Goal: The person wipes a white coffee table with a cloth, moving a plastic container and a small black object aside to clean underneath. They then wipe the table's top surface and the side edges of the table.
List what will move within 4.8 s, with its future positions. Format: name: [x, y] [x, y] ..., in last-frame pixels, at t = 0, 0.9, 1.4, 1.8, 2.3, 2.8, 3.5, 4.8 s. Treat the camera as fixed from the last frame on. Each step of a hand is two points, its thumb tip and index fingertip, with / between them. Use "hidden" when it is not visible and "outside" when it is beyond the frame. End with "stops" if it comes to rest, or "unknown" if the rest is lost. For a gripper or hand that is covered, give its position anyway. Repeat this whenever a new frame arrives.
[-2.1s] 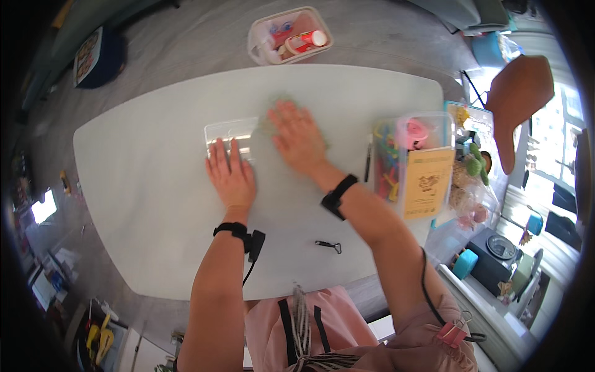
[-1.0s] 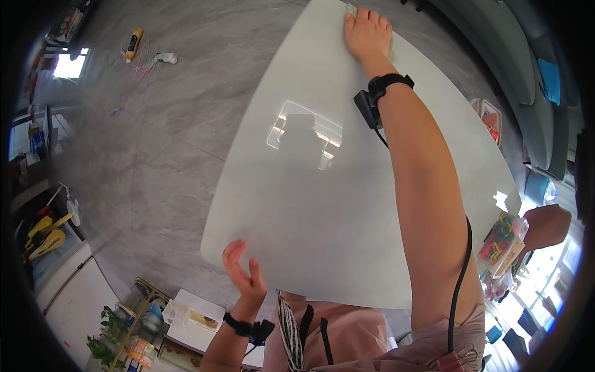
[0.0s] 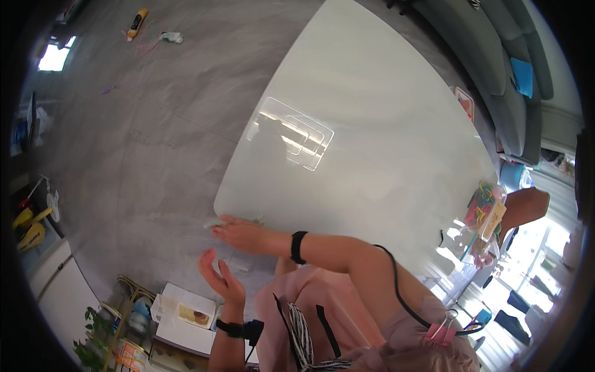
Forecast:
pale green cloth: [234, 223] [409, 69] [373, 171] [445, 179] [401, 175] [447, 206] [419, 190] [248, 190]
left hand: [220, 263]/[212, 253] [235, 146]/[222, 142] [233, 145]/[218, 141] [238, 135]/[223, 135] [229, 130]/[213, 132] [240, 134]/[222, 134] [246, 129]/[230, 128] [196, 162]/[204, 147]
right hand: [230, 236]/[221, 229] [401, 71]/[409, 61] [357, 180]/[371, 165] [436, 177]/[448, 173] [392, 185]/[397, 168] [441, 200]/[452, 201] [405, 191]/[418, 182] [242, 198]/[220, 194]

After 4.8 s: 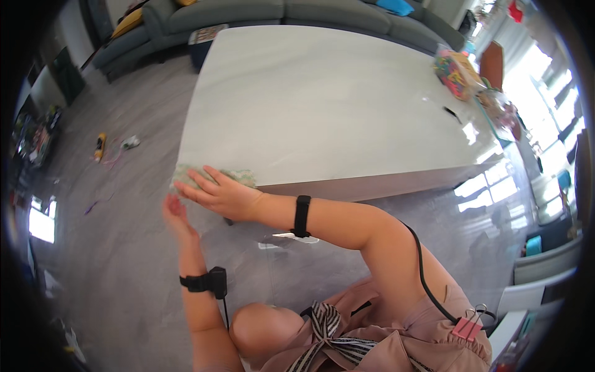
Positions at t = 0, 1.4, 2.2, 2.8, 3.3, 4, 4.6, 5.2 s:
pale green cloth: [212, 178] [462, 153] [436, 123] [440, 147] [457, 160] [430, 166] [450, 165] [474, 161]
small black clipper-like tool: [452, 113] [452, 113] [454, 126] [460, 170] [461, 196] stops
left hand: [162, 203]/[169, 194] [249, 154]/[243, 137] [344, 150]/[329, 132] [357, 152]/[346, 134] [358, 153]/[345, 133] [356, 149]/[345, 128] [397, 173]/[390, 139] [393, 172]/[387, 138]
right hand: [213, 199]/[182, 192] [453, 155]/[458, 149] [430, 126]/[434, 117] [437, 155]/[435, 142] [445, 162]/[459, 155] [416, 169]/[430, 161] [444, 170]/[452, 167] [466, 161]/[474, 160]

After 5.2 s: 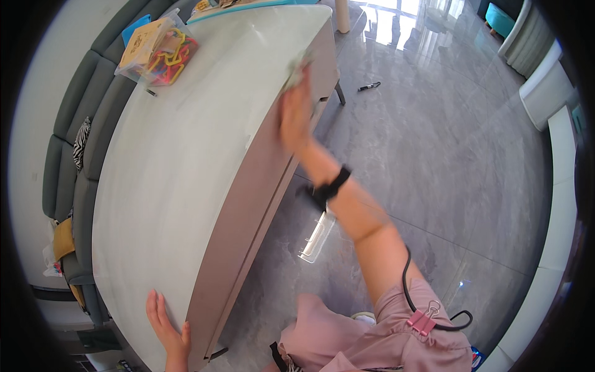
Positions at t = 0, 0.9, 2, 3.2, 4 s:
pale green cloth: [297, 73] [283, 166] [311, 205] [260, 249] [219, 347]
left hand: [187, 321]/[159, 296] [191, 309]/[164, 287] [266, 303]/[268, 300] [253, 315]/[259, 314] [237, 348]/[243, 346]
right hand: [286, 94]/[297, 69] [259, 205]/[269, 182] [313, 195]/[306, 188] [267, 262]/[262, 249] [230, 349]/[216, 343]

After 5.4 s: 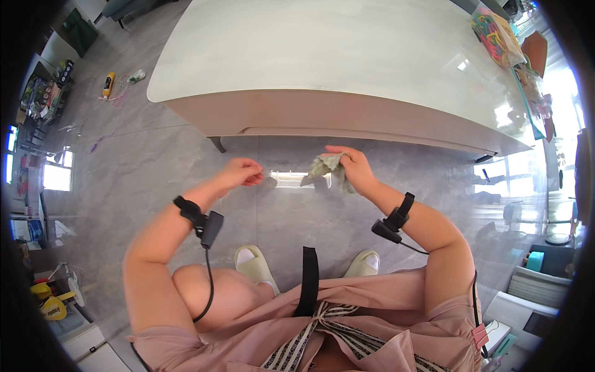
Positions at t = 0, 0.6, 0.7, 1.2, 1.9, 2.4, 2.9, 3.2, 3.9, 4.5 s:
pale green cloth: [328, 168] [270, 176] [272, 184] [204, 147] [213, 133] [230, 66] [228, 109] [227, 64] [221, 135] [211, 147]
left hand: [261, 167]/[262, 172] [258, 176]/[266, 175] [263, 181]/[271, 186] [195, 139]/[200, 139] [214, 139]/[216, 136] [232, 70]/[230, 70] [231, 109]/[231, 112] [232, 69]/[230, 72] [220, 128]/[221, 130] [201, 140]/[202, 141]
right hand: [338, 158]/[327, 148] [284, 153]/[270, 159] [276, 166]/[271, 177] [283, 182]/[276, 188] [238, 66]/[229, 45] [251, 88]/[247, 59] [260, 86]/[250, 58] [252, 90]/[240, 63] [249, 82]/[232, 60] [205, 87]/[200, 65]

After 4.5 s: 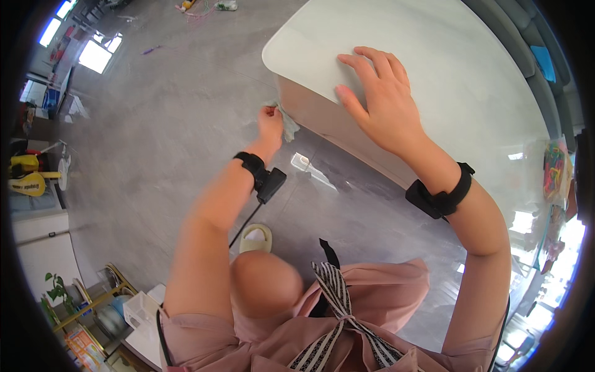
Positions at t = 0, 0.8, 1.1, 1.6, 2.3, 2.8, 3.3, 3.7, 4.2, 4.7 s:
pale green cloth: [284, 120] [304, 128] [308, 128] [324, 136] [325, 138] [320, 151] [328, 144] [331, 143] stops
left hand: [278, 109]/[278, 109] [301, 122]/[299, 122] [307, 123]/[302, 122] [324, 131]/[319, 130] [325, 129]/[321, 127] [315, 146]/[314, 142] [325, 148]/[320, 138] [329, 139]/[329, 135] [327, 130]/[337, 124] [337, 134]/[332, 132]
right hand: [345, 89]/[349, 62] [344, 90]/[347, 61] [352, 88]/[353, 60] stops

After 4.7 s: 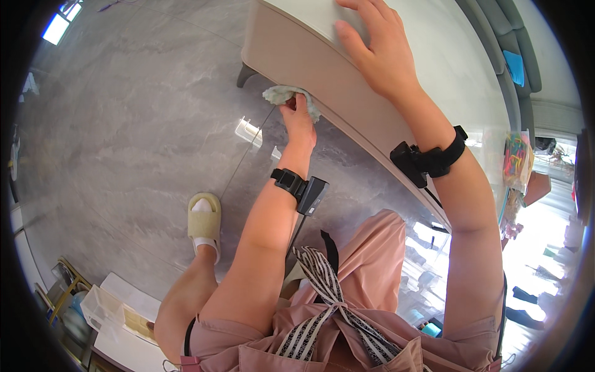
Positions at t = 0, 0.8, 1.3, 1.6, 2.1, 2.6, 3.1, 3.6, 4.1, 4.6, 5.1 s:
pale green cloth: [291, 98] [284, 96] [336, 137] [299, 112] [333, 134] [276, 86] [315, 119] [346, 140] [382, 172] [350, 143] [325, 131]
left hand: [300, 91]/[294, 90] [285, 86]/[288, 83] [336, 133]/[337, 133] [300, 105]/[302, 107] [336, 131]/[338, 132] [296, 92]/[295, 87] [327, 134]/[327, 117] [351, 158]/[359, 145] [377, 182]/[392, 180] [328, 143]/[351, 143] [372, 130]/[389, 135]
right hand: [345, 29]/[349, 2] [351, 28]/[353, 3] [345, 25]/[347, 2] [343, 26]/[347, 2] [345, 26]/[348, 4] [349, 25]/[350, 4] [348, 27]/[349, 6] [405, 62]/[406, 36] [360, 211]/[357, 203] [345, 145]/[345, 143] [324, 127]/[333, 127]

